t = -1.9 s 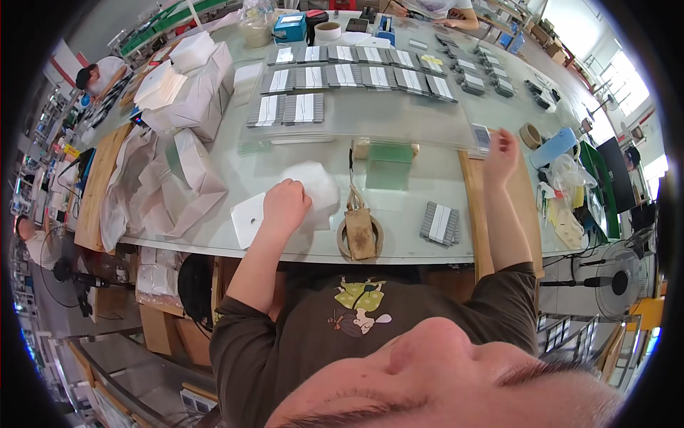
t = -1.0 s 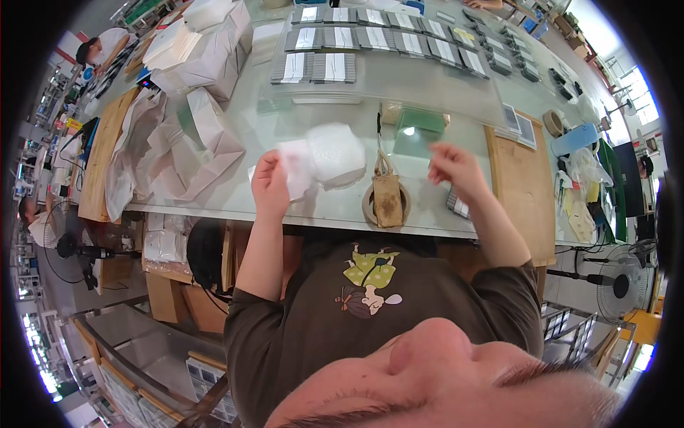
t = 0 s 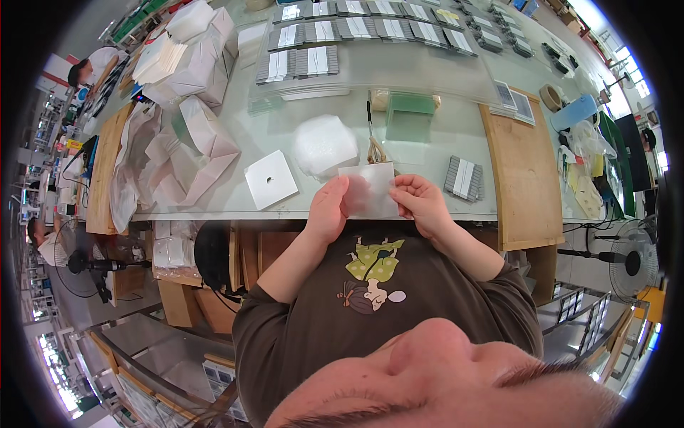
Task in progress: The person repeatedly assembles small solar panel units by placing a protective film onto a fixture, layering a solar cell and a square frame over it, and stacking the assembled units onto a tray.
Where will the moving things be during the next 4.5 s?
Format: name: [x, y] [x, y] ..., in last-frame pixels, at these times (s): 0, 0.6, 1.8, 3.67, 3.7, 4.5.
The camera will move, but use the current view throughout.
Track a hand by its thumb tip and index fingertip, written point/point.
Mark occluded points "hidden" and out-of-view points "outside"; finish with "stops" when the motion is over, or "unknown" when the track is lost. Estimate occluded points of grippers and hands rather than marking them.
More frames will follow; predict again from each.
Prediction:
translucent protective film: [367, 190] [382, 215] [376, 212] [397, 174] [396, 174] [383, 187]
clear glass square: [369, 192] [383, 215] [378, 212] [397, 174] [396, 174] [383, 187]
left hand: [347, 179]/[360, 176] [368, 210]/[374, 198] [373, 214]/[373, 214] [308, 144]/[308, 144] [309, 145]/[307, 145] [368, 192]/[359, 197]
right hand: [392, 192]/[391, 184] [384, 213]/[384, 202] [404, 203]/[408, 194] [422, 171]/[414, 164] [420, 172]/[411, 165] [397, 185]/[404, 163]

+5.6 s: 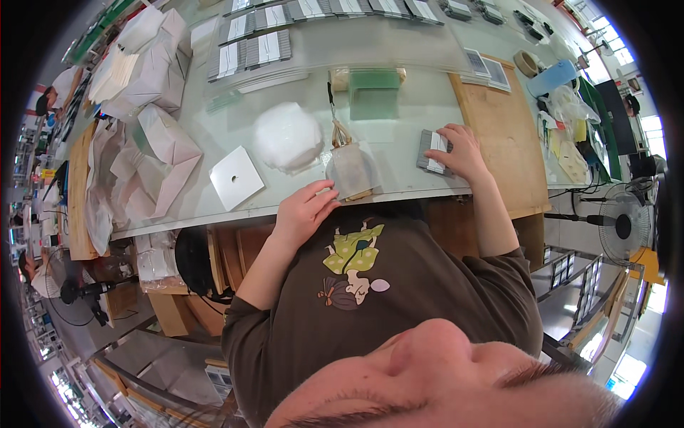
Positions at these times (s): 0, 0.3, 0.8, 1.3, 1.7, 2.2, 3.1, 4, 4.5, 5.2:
solar cell with grey striped back: [436, 152] [437, 151] [388, 165] [351, 174] stops
white square backing sheet with hole: [236, 178] [236, 178] [236, 178] [236, 178] [236, 178] [236, 178] [236, 178] [234, 178] [315, 173] [365, 136]
left hand: [335, 205]/[334, 193] [332, 206]/[332, 196] [332, 208]/[332, 202] [333, 208]/[334, 202] [334, 206]/[336, 198] [334, 207]/[338, 198] [333, 207]/[338, 198] [226, 194]/[220, 188] [325, 195]/[325, 187] [334, 205]/[338, 198]
right hand: [432, 153]/[442, 131] [435, 150]/[444, 132] [394, 148]/[391, 140] [347, 160]/[344, 150] [344, 159]/[342, 150] [370, 147]/[369, 139] [372, 150]/[369, 144] [387, 148]/[385, 140] [363, 166]/[354, 166] [391, 126]/[380, 135]

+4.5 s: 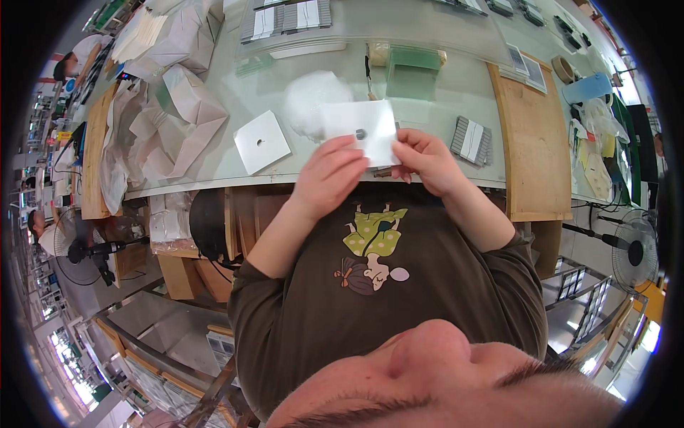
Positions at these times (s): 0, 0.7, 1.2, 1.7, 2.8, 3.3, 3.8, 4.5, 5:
white square backing sheet with hole: [360, 134] [405, 110] [402, 115] [401, 114] [382, 144] [382, 145] [384, 147] [382, 151] [381, 152]
left hand: [354, 166]/[356, 158] [361, 179]/[367, 173] [362, 180]/[366, 172] [361, 179]/[367, 173] [367, 155]/[356, 166] [367, 159]/[358, 154] [359, 158]/[367, 146] [349, 152]/[344, 149] [367, 182]/[372, 186]
right hand: [397, 142]/[387, 141] [428, 107]/[416, 114] [426, 108]/[416, 118] [426, 108]/[414, 117] [399, 152]/[405, 132] [408, 157]/[413, 129] [419, 162]/[409, 153] [420, 154]/[419, 140] [411, 154]/[411, 140]

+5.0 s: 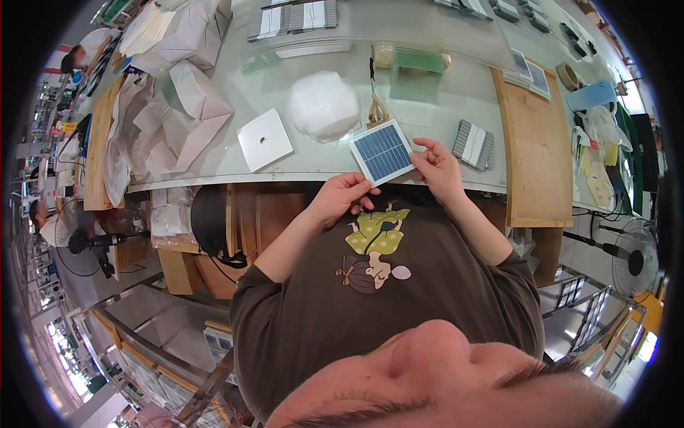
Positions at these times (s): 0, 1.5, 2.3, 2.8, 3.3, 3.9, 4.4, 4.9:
solar cell with grey striped back: [383, 153] [392, 156] [539, 79] stops
white square backing sheet with hole: [383, 154] [391, 157] [539, 80] stops
translucent protective film: hidden hidden hidden [324, 100] [302, 121] [319, 145] [334, 147] [370, 156]
clear glass square: hidden hidden hidden hidden [415, 73] [424, 71] [390, 147] [379, 148]
left hand: [368, 183]/[373, 187] [360, 168]/[359, 182] [322, 116]/[319, 116] [316, 115]/[312, 115] [292, 128]/[297, 122] [307, 148]/[312, 145] [321, 151]/[327, 147] [358, 156]/[371, 153]
right hand: [413, 157]/[414, 143] [418, 159]/[421, 154] [553, 97]/[552, 99] [475, 91]/[481, 78] [433, 80]/[435, 69] [453, 59]/[452, 58] [413, 152]/[412, 142] [398, 154]/[396, 136]

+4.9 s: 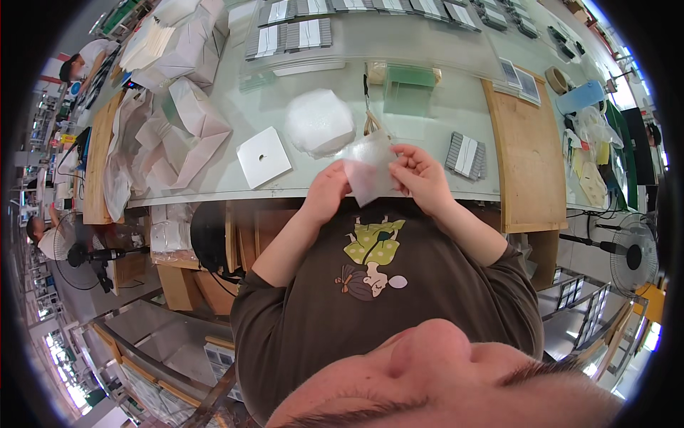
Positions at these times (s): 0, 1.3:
translucent protective film: [366, 171] [377, 161]
left hand: [353, 172]/[366, 168] [366, 163]/[352, 169]

